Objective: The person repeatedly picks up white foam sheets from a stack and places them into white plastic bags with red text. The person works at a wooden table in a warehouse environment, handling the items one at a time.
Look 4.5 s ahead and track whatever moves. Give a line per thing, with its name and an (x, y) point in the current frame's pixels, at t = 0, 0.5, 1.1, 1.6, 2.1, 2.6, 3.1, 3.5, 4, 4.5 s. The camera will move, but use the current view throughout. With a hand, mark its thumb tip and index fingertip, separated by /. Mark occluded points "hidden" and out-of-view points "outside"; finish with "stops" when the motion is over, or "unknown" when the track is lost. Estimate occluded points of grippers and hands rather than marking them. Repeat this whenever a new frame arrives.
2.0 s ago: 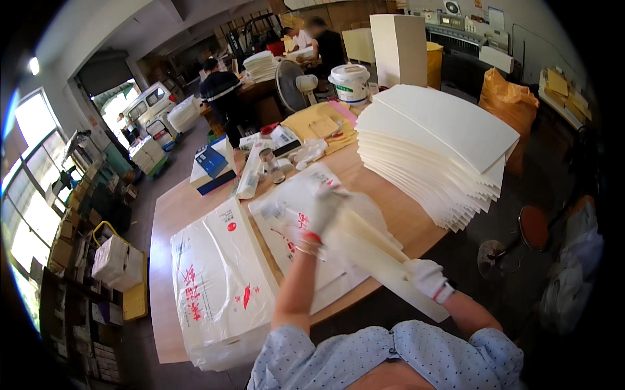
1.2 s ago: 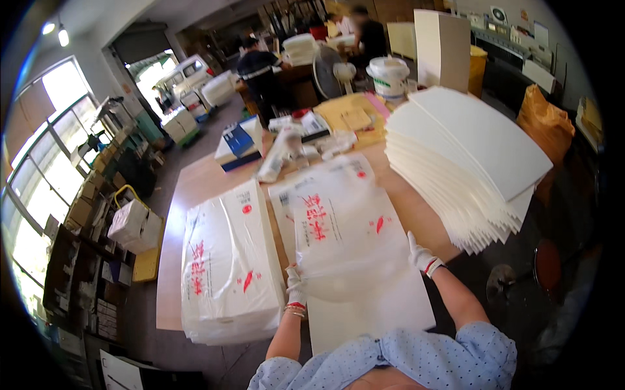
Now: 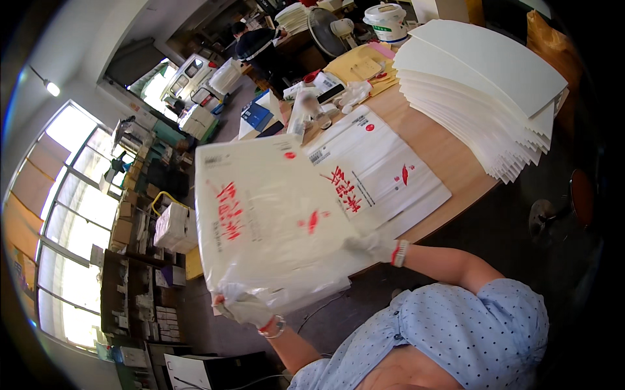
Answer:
white foam sheet: (269, 210) (271, 225) stops
white plastic bag with red text: (269, 214) (271, 227) stops
white foam sheet: (490, 60) (490, 60) (490, 60) (490, 60) (490, 60) (501, 106) (487, 145) (490, 143) (417, 191) (403, 207)
white plastic bag with red text: (376, 171) (376, 171) (372, 168) (372, 164) (380, 169) (373, 179) (373, 179) (366, 179) (374, 147) (376, 152)
left hand: (225, 299)/(222, 293) (374, 288)/(373, 283) (388, 207)/(386, 210) (356, 167)/(354, 159) (354, 163)/(340, 145) (467, 141)/(476, 138) (470, 252)/(472, 211) (361, 148)/(366, 139) (443, 190)/(440, 166) (338, 196)/(340, 191)
right hand: (348, 241)/(345, 244) (400, 271)/(397, 269) (411, 230)/(408, 232) (376, 196)/(371, 187) (496, 137)/(496, 108) (517, 167)/(512, 150) (488, 208)/(489, 195) (504, 229)/(499, 228) (436, 188)/(435, 183) (439, 164)/(437, 151)

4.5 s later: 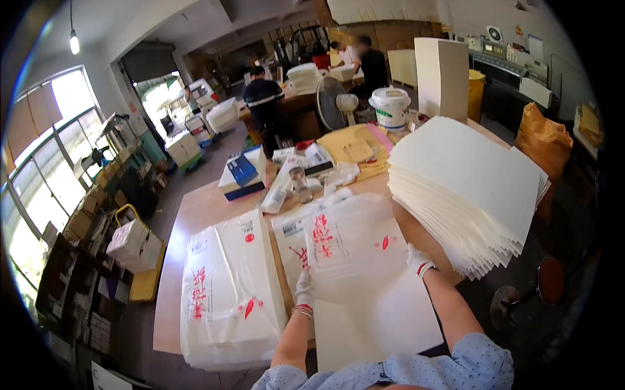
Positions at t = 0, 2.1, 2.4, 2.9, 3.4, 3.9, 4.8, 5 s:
white foam sheet: (366, 292) (226, 292) (234, 287) stops
white plastic bag with red text: (352, 239) (226, 297) (234, 290) stops
white foam sheet: (469, 168) (469, 168) (469, 168) (469, 168) (469, 168) (469, 168) (458, 246) (452, 257)
white plastic bag with red text: (291, 244) (291, 244) (291, 244) (341, 261) (339, 254) (352, 268) (360, 265) (360, 265)
left hand: (305, 271)/(308, 267) (168, 346)/(169, 340) (298, 365)/(297, 362) (354, 300)/(351, 303) (319, 261)/(323, 260) (337, 264)/(330, 245) (413, 284)/(423, 264) (401, 309)/(415, 283)
right hand: (410, 257)/(410, 244) (275, 347)/(275, 350) (342, 346)/(341, 350) (390, 335)/(389, 336) (373, 292)/(377, 284) (386, 313)/(384, 300) (518, 259)/(515, 253) (493, 291)/(494, 281)

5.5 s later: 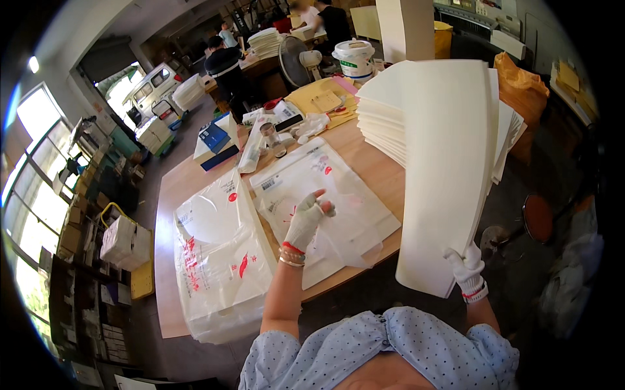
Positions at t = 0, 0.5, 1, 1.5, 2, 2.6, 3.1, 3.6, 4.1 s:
white foam sheet: (444, 175) (390, 240) (347, 238) (352, 243) (341, 227) (213, 234) (222, 248) stops
white plastic bag with red text: (322, 205) (331, 193) (318, 190) (346, 229) (342, 231) (213, 241) (222, 251) stops
white plastic bag with red text: hidden (294, 168) (294, 168) (294, 168) (294, 168) (294, 168) (294, 168) (324, 202) (318, 198)
left hand: (324, 201)/(319, 192) (395, 200)/(396, 181) (341, 238)/(338, 230) (314, 308)/(310, 303) (318, 319)/(319, 320) (168, 313)/(165, 309) (347, 282)/(343, 277) (340, 237)/(340, 242) (314, 200)/(314, 197)
right hand: (450, 252)/(450, 241) (399, 245)/(396, 238) (387, 202)/(386, 189) (425, 251)/(421, 225) (428, 278)/(424, 267) (283, 287)/(282, 291) (382, 274)/(380, 275) (370, 264)/(367, 267) (335, 229)/(334, 223)

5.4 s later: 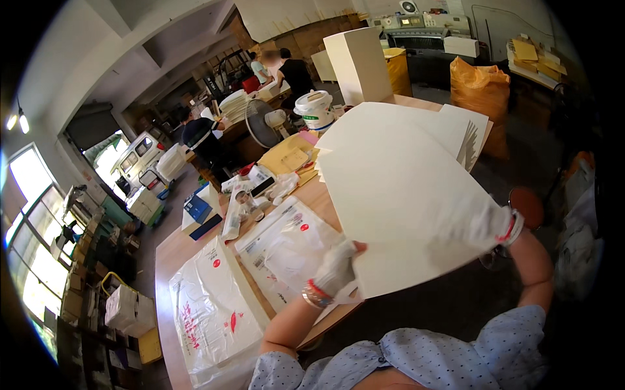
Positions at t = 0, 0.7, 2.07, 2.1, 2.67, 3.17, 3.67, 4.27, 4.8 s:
white foam sheet: (405, 195) (409, 210) (333, 292) (336, 293) (324, 283) (233, 292) (212, 305) stops
white plastic bag with red text: (293, 253) (298, 265) (313, 267) (317, 270) (324, 287) (233, 299) (211, 306) stops
white plastic bag with red text: hidden hidden hidden hidden (269, 265) (269, 265) (269, 265) (287, 255) (289, 254)
left hand: (361, 242)/(368, 229) (281, 253)/(268, 245) (296, 336)/(294, 338) (300, 342)/(297, 343) (313, 367)/(311, 366) (202, 368)/(202, 369) (290, 371)/(285, 370) (324, 289)/(324, 293) (290, 255)/(291, 252)
right hand: (456, 209)/(444, 211) (418, 277)/(416, 266) (395, 279)/(388, 270) (399, 283)/(392, 275) (410, 300)/(416, 301) (311, 307)/(305, 308) (325, 343)/(325, 344) (363, 307)/(361, 311) (314, 277)/(313, 272)

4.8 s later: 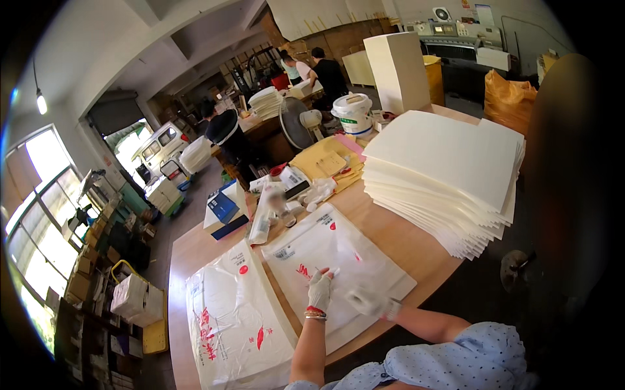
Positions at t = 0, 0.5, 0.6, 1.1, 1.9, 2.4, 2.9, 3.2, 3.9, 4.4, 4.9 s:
white foam sheet: (444, 151) (444, 151) (456, 152) (462, 193) (453, 244) (398, 306) (373, 296) (369, 303) (362, 296) (257, 304) (240, 320)
white plastic bag with red text: (337, 273) (355, 276) (362, 275) (337, 278) (337, 278) (345, 268) (344, 258) (347, 263) (363, 300) (258, 312) (240, 324)
left hand: (328, 269)/(329, 266) (325, 284)/(311, 268) (328, 281)/(315, 266) (439, 255)/(447, 247) (366, 299)/(346, 278) (352, 247)/(356, 241) (377, 302)/(375, 289) (306, 312)/(316, 315) (337, 381)/(337, 380) outside/(213, 387) (314, 385)/(313, 386)
right hand: (351, 294)/(350, 288) (465, 248)/(467, 228) (491, 222)/(495, 191) (477, 255)/(470, 243) (455, 301)/(457, 291) (433, 319)/(434, 315) (404, 258)/(409, 244) (417, 273)/(411, 254) (445, 329)/(442, 314) (341, 326)/(334, 325) (363, 356)/(362, 359)

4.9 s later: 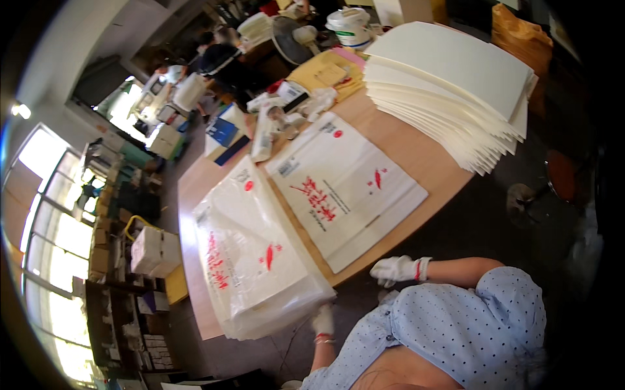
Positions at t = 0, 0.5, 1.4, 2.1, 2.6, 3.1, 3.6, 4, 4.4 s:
white foam sheet: (451, 63) (451, 63) (451, 63) (454, 62) (467, 145) (473, 141) (427, 212) (377, 210) (379, 225)
white plastic bag with red text: (345, 190) (355, 177) (361, 183) (342, 186) (342, 186) (346, 183) (372, 166) (346, 164) (357, 190)
left hand: (328, 309)/(327, 310) (366, 218)/(365, 223) (322, 188)/(309, 171) (448, 163)/(452, 155) (444, 228)/(447, 193) (350, 188)/(350, 176) (427, 175)/(427, 156) (371, 215)/(369, 201) (326, 259)/(324, 260)
right hand: (375, 273)/(374, 277) (427, 245)/(425, 247) (388, 216)/(384, 206) (493, 112)/(490, 98) (507, 182)/(498, 176) (491, 223)/(495, 209) (430, 210)/(428, 203) (413, 170)/(412, 163) (433, 208)/(424, 181)

